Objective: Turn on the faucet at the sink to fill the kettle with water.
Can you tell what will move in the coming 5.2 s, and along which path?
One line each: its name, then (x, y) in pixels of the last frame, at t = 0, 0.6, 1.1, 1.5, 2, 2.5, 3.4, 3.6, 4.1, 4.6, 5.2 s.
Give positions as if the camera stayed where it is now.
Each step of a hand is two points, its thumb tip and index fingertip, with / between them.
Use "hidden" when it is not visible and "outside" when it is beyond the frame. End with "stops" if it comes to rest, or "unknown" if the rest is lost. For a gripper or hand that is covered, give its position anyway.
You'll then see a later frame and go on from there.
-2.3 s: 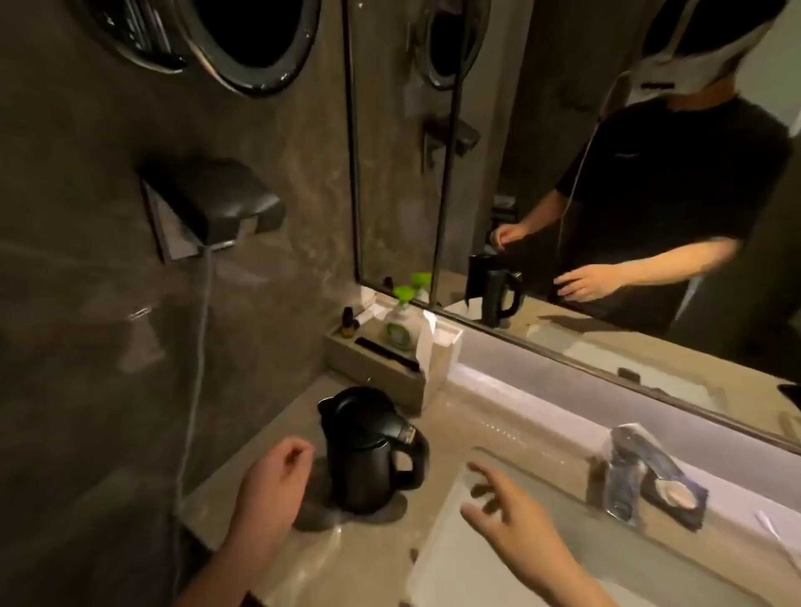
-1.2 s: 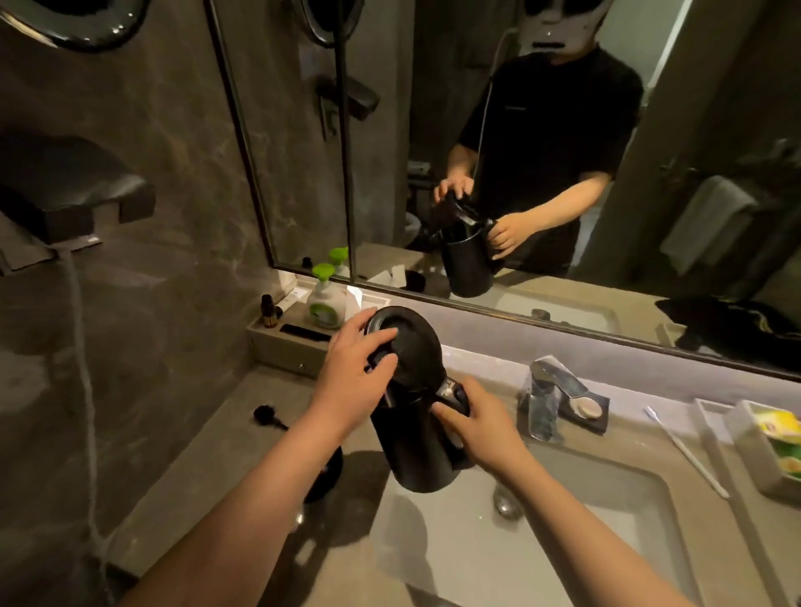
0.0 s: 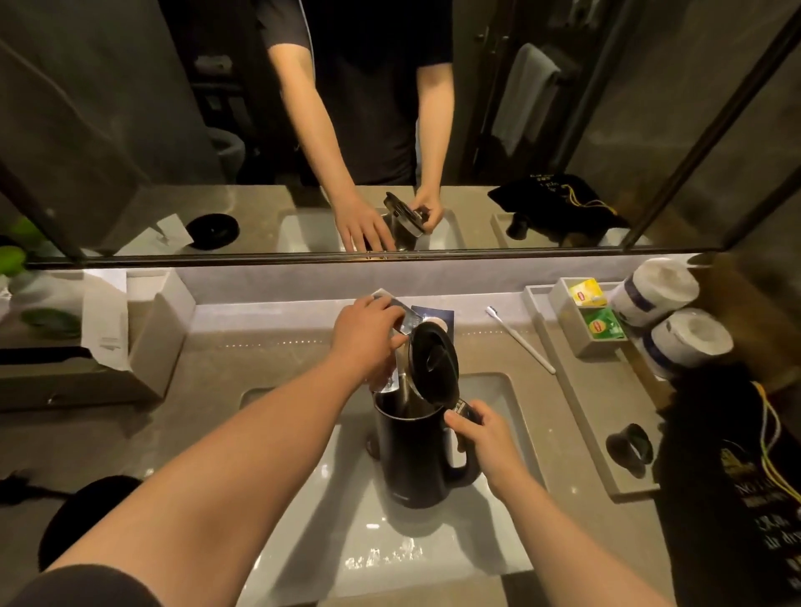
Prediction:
black electric kettle: (416, 436) (403, 431) (405, 430) (404, 429) (400, 431) (401, 431) (399, 433) stops
left hand: (403, 331)/(402, 313) (395, 319)/(395, 317) (388, 329)/(397, 316) (386, 333)/(396, 317) (381, 336)/(395, 310) stops
right hand: (445, 416)/(451, 424) (433, 407)/(439, 417) (431, 405)/(437, 413) (432, 405)/(438, 413) (427, 411)/(438, 420) (428, 411)/(441, 421) (425, 416)/(439, 424) stops

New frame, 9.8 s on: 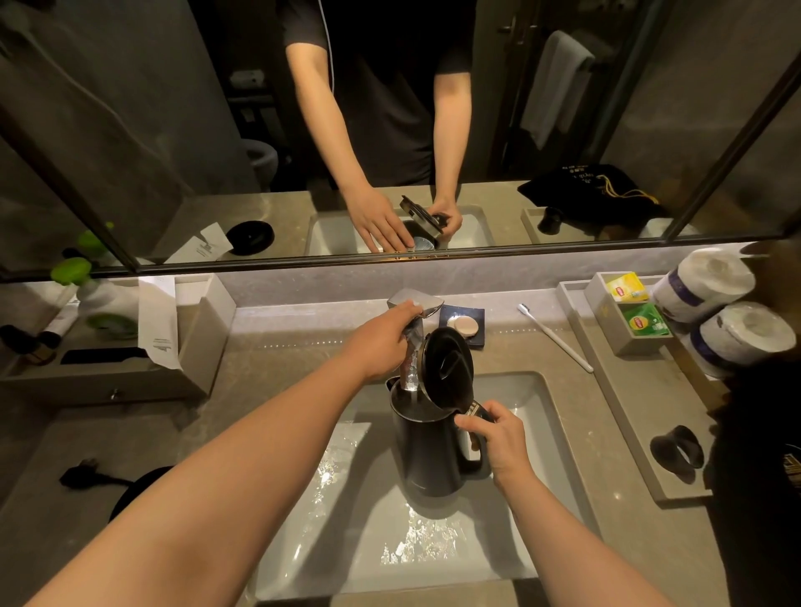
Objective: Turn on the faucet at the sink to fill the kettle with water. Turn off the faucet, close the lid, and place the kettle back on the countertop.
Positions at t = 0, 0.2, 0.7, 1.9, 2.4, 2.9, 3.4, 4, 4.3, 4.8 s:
black electric kettle: (431, 434) (431, 434) (430, 436) (433, 436) (459, 450) (503, 447) (467, 451) (231, 472) (86, 517) (69, 512)
left hand: (406, 334)/(422, 306) (407, 335)/(423, 308) (406, 334)/(425, 306) (404, 352)/(432, 320) (470, 365)/(468, 328) (467, 380)/(467, 344) (429, 392)/(417, 344) (150, 452)/(168, 421) (9, 513)/(2, 494) outside
right hand: (455, 422)/(474, 427) (455, 423)/(476, 427) (456, 424)/(475, 427) (458, 427)/(480, 430) (487, 443)/(503, 443) (547, 439)/(558, 439) (526, 442)/(552, 441) (275, 451)/(282, 430) (153, 477)/(161, 456) (113, 476)/(116, 456)

